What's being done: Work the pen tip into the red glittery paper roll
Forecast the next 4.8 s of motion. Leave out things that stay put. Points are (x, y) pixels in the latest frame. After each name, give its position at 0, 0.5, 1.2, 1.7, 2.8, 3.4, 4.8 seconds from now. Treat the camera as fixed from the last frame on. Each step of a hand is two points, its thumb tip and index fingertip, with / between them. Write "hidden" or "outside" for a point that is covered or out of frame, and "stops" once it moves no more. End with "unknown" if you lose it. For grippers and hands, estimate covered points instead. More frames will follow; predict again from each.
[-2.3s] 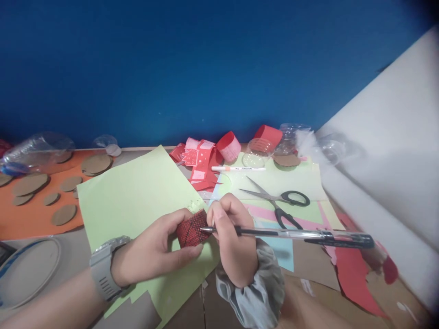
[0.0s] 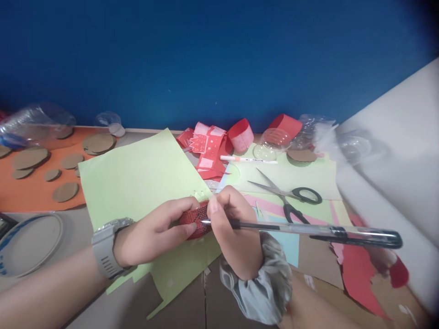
black and clear pen: (300, 229) (299, 225) (295, 222) (290, 221) (291, 216) (294, 219) (294, 219)

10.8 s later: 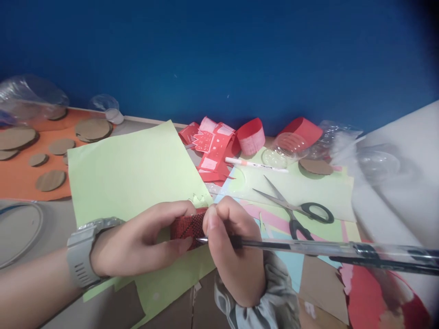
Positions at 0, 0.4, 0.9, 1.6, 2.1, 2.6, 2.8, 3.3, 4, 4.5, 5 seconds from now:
black and clear pen: (317, 249) (318, 253) (311, 256) (317, 256) (317, 256) (314, 256) (315, 257) (319, 253) (318, 253) (316, 250) (313, 251)
left hand: (189, 242)/(191, 245) (189, 237)/(183, 243) (189, 241)/(187, 244) (185, 244)/(188, 242) (187, 242)/(189, 241) stops

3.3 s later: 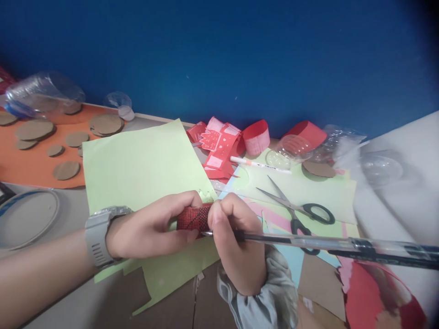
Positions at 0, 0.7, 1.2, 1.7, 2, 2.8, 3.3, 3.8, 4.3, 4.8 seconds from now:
black and clear pen: (319, 243) (318, 243) (317, 240) (314, 241) (315, 248) (317, 245) (315, 245) (311, 243) (311, 243) (310, 247)

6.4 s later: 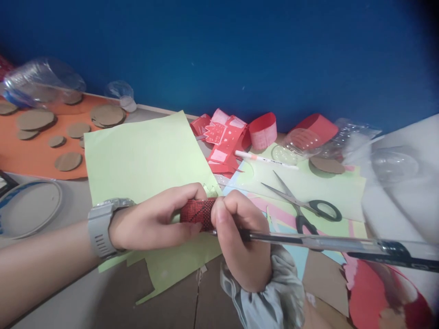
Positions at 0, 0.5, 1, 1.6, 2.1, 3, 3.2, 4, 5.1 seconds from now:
black and clear pen: (323, 243) (328, 244) (316, 228) (317, 229) (331, 242) (317, 229) (317, 230) (321, 231) (318, 228)
red patterned paper roll: (197, 212) (197, 212) (202, 213) (206, 213) (207, 218) (208, 222) stops
left hand: (198, 225)/(198, 221) (199, 224)/(199, 221) (203, 226)/(210, 215) (210, 216)/(213, 216) (209, 219)/(215, 223) (206, 215)/(211, 228) (206, 215)/(211, 228) (206, 216)/(211, 231) (206, 217)/(213, 231)
right hand: (217, 205)/(231, 233) (217, 206)/(230, 234) (239, 190)/(236, 219) (240, 187)/(236, 215) (236, 194)/(236, 216) (230, 187)/(234, 212) stops

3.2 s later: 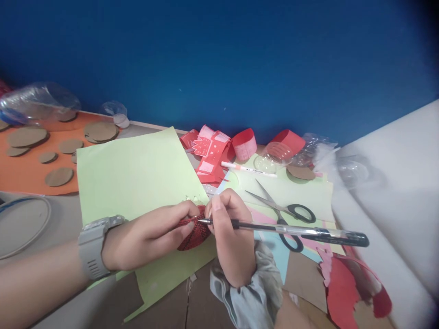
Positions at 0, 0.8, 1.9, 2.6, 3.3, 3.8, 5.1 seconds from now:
black and clear pen: (283, 229) (286, 230) (284, 228) (284, 228) (284, 236) (283, 233) (303, 245)
red patterned paper roll: (195, 228) (195, 228) (194, 230) (195, 229) (195, 230) (195, 231) (197, 238)
left hand: (193, 223)/(198, 235) (193, 223)/(198, 238) (193, 224)/(200, 238) (193, 224)/(200, 238) (192, 227)/(200, 240) (195, 228)/(202, 240) (195, 235)/(202, 246)
right hand: (213, 196)/(218, 219) (212, 199)/(218, 220) (213, 198)/(217, 220) (213, 197)/(218, 218) (213, 197)/(217, 222) (212, 196)/(218, 220) (218, 204)/(216, 228)

